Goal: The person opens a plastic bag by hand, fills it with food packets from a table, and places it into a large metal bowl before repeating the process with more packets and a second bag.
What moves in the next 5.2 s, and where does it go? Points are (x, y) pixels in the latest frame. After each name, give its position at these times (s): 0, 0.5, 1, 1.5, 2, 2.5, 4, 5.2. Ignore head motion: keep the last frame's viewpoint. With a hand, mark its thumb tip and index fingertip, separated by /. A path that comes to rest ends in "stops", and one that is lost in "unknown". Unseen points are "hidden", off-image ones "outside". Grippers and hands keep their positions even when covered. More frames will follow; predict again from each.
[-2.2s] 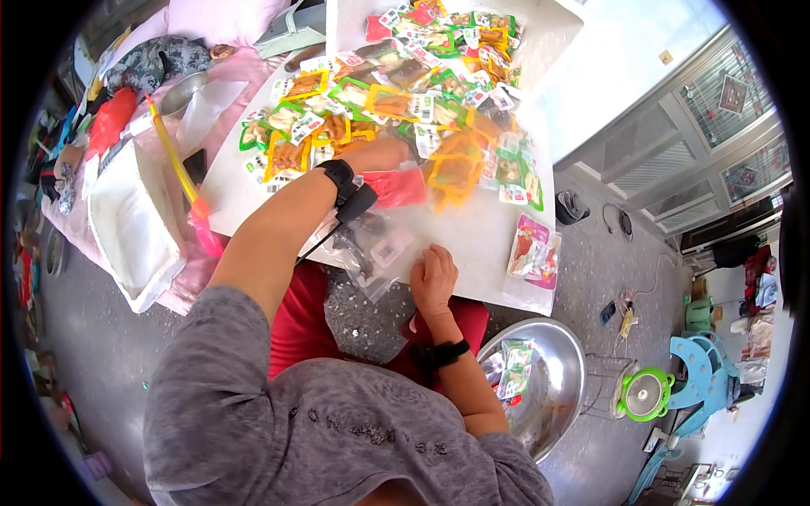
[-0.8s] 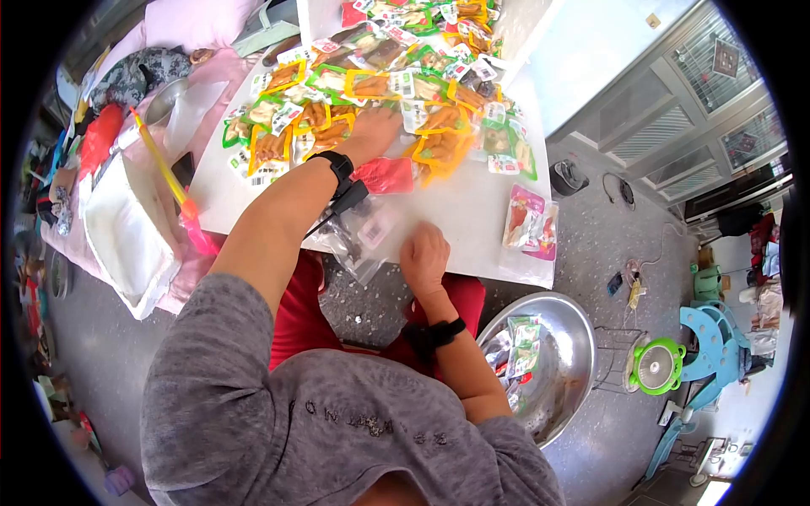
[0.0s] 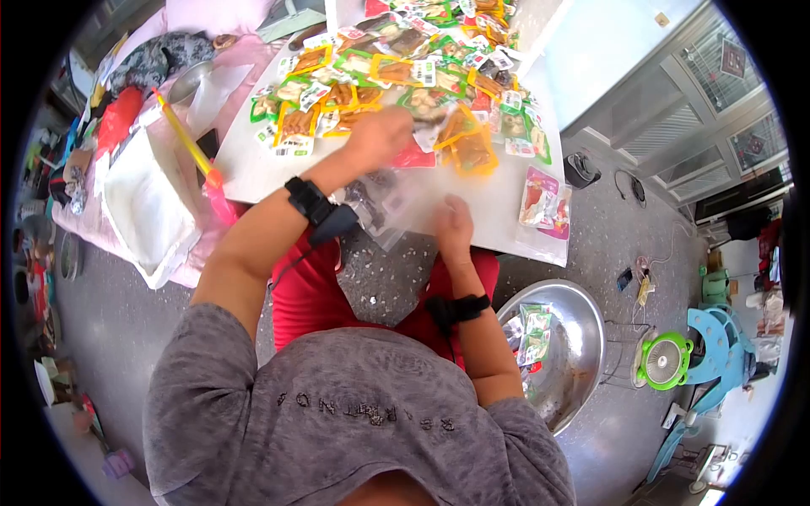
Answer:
clear plastic bag of dark packets: (380, 205) (380, 205) (358, 181) (370, 183) (377, 187) (378, 195) (404, 235) (495, 290)
dark snack packet with white label: (427, 126) (405, 201) (452, 220) (436, 240) (392, 196) (377, 194) hidden hidden
left hand: (404, 130)/(403, 129) (421, 243)/(429, 235) (402, 229)/(400, 219) (399, 214)/(396, 213) (412, 227)/(411, 223) (412, 233)/(411, 229) (383, 201)/(389, 198) (431, 245)/(438, 235)
right hand: (440, 207)/(446, 199) (447, 226)/(448, 221) (483, 248)/(486, 241) (473, 255)/(475, 252) (438, 228)/(436, 221) (423, 229)/(416, 225) (447, 247)/(453, 240) (527, 308)/(528, 311)

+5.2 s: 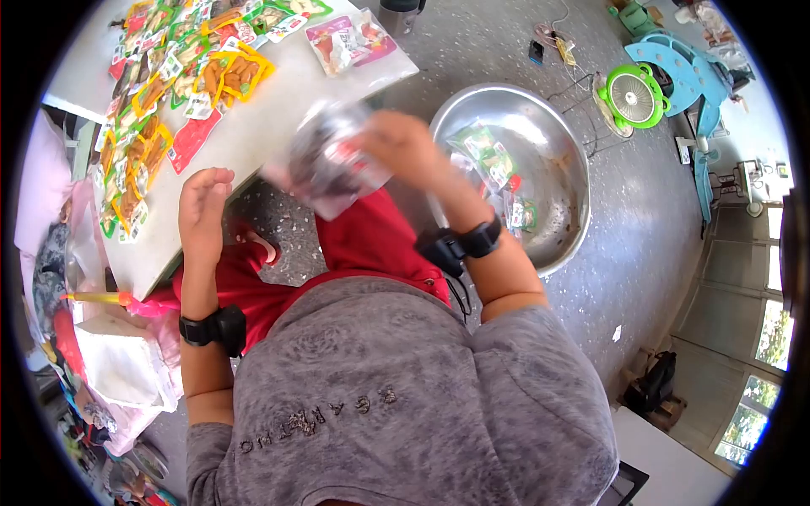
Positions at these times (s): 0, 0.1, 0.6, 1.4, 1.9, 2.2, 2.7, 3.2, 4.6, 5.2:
clear plastic bag of dark packets: (329, 157) (393, 123) (522, 218) (531, 216) hidden hidden hidden hidden hidden hidden
clear plastic bag: hidden hidden hidden hidden hidden hidden (127, 365) (91, 351) (183, 253) (177, 246)
left hand: (218, 187)/(219, 172) (228, 197)/(229, 186) (268, 256)/(269, 254) (267, 257)/(269, 255) (214, 259)/(214, 257) (141, 323)/(137, 322) (138, 363)/(140, 363) (101, 346)/(98, 342) (193, 212)/(195, 218) (200, 220)/(204, 217)
right hand: (358, 143)/(366, 144) (435, 115)/(434, 122) (530, 228)/(528, 230) (511, 224)/(510, 223) (394, 136)/(396, 127) (317, 164)/(317, 149) (311, 172)/(305, 159) (302, 168)/(299, 156) (207, 229)/(209, 226) (194, 217)/(201, 221)

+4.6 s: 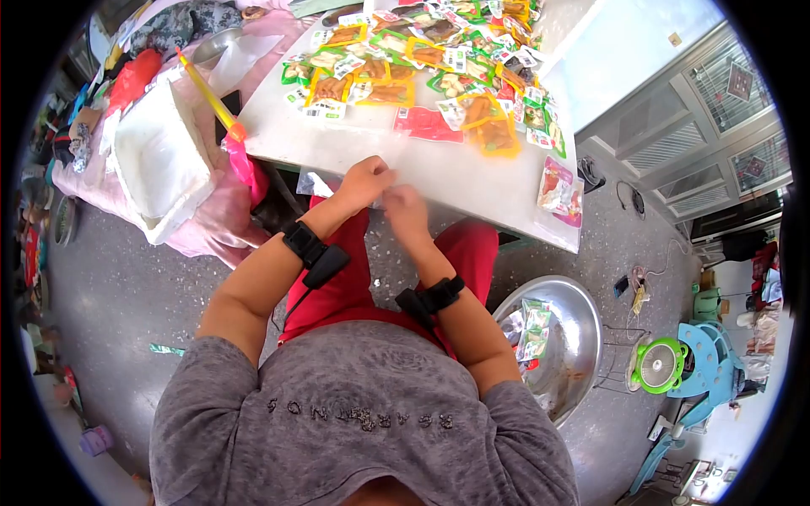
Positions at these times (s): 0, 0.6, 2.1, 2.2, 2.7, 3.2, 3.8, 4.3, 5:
clear plastic bag: (348, 183) (354, 174) (359, 140) (359, 141) (384, 153) (394, 161) (387, 147) (382, 145) (391, 138)
red snack packet: (428, 124) (428, 124) (435, 148) (445, 154) (461, 181) (436, 165) (407, 146) (386, 144) (387, 142)
bunch of yellow snack packets: (490, 125) (490, 125) (490, 125) (490, 125) (490, 125) (490, 125) (490, 125) (490, 125) (471, 112)
left hand: (395, 174)/(388, 178) (393, 186)/(396, 187) (384, 154)/(381, 152) (387, 155)/(383, 154) (414, 169)/(411, 162) (434, 180)/(438, 168) (436, 177)/(439, 169) (430, 172)/(433, 166) (419, 175)/(419, 172)
right hand: (387, 196)/(387, 195) (398, 180)/(393, 187) (455, 157)/(455, 155) (471, 166)/(473, 163) (490, 189)/(493, 185) (462, 180)/(454, 178) (439, 169)/(431, 167) (428, 168)/(422, 165) (480, 122)/(482, 118)

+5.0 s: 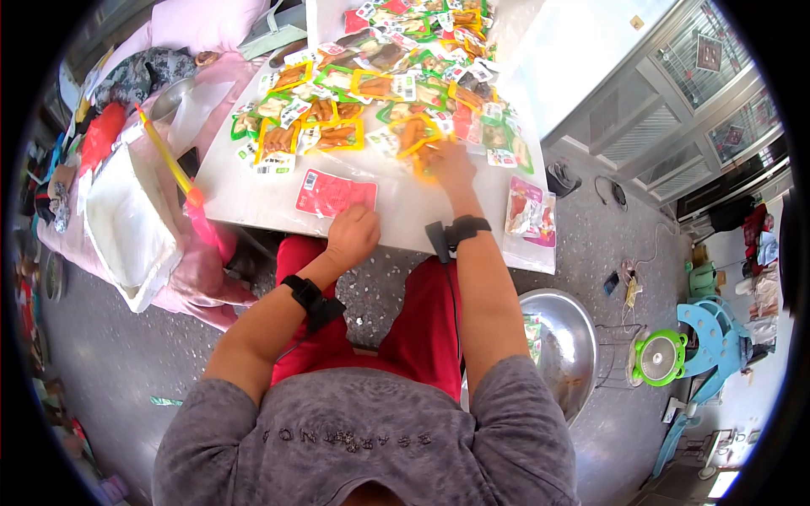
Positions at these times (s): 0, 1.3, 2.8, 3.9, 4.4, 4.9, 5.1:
clear plastic bag: (339, 190) (336, 200) (335, 216) (334, 220) (334, 222) (325, 201) (347, 210)
red snack packet: (337, 194) (333, 201) (331, 213) (328, 217) (326, 221) (319, 201) (328, 204)
red snack packet: (464, 123) (462, 167) (424, 239) (411, 236) (354, 220) (329, 202) (345, 216)
bunch of yellow snack packets: (423, 144) (387, 167) stops
left hand: (373, 225)/(373, 221) (370, 228)/(367, 227) (376, 247)/(370, 244) (383, 242)/(385, 231) (383, 243)/(385, 235) (377, 214)/(371, 210) (402, 179)/(393, 174)
right hand: (433, 154)/(436, 149) (489, 181)/(487, 178) (463, 250)/(459, 246) (433, 247)/(431, 244) (374, 249)/(371, 248) (444, 213)/(444, 205) (450, 219)/(452, 211)

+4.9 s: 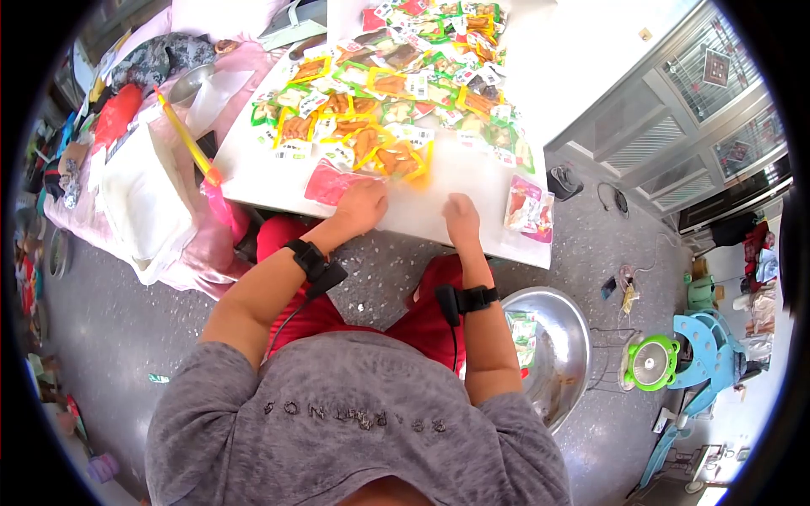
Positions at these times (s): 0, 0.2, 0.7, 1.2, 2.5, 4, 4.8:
clear plastic bag: (339, 186) (359, 195) (359, 195) (359, 195) (326, 193) (339, 206) (339, 206)
red snack packet: (342, 188) (355, 202) (355, 202) (355, 202) (320, 185) (339, 207) (339, 207)
red snack packet: hidden hidden hidden hidden (438, 236) (430, 244) (439, 271)
left hand: (386, 201)/(381, 197) (411, 170)/(403, 165) (417, 112)/(427, 109) (427, 97)/(426, 98) (375, 187)/(370, 170) (417, 246)/(411, 234) (400, 274)/(399, 261)
right hand: (448, 204)/(448, 197) (453, 210)/(455, 203) (454, 208)/(456, 201) (453, 209)/(456, 203) (469, 247)/(463, 240) (459, 251)/(454, 243) (476, 276)/(460, 262)

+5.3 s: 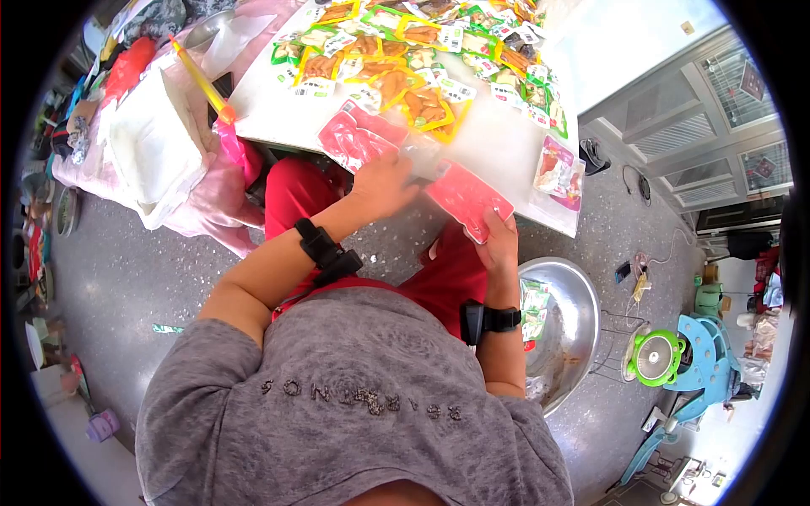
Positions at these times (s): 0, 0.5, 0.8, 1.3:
red snack packet: (470, 200) (448, 183) (430, 165) (401, 156)
left hand: (414, 185)/(404, 166) (405, 174)/(400, 170) (407, 181)/(404, 176) (407, 191)/(408, 185)
right hand: (488, 207)/(485, 194) (465, 184)/(459, 173) (441, 168)/(434, 157) (427, 177)/(420, 180)

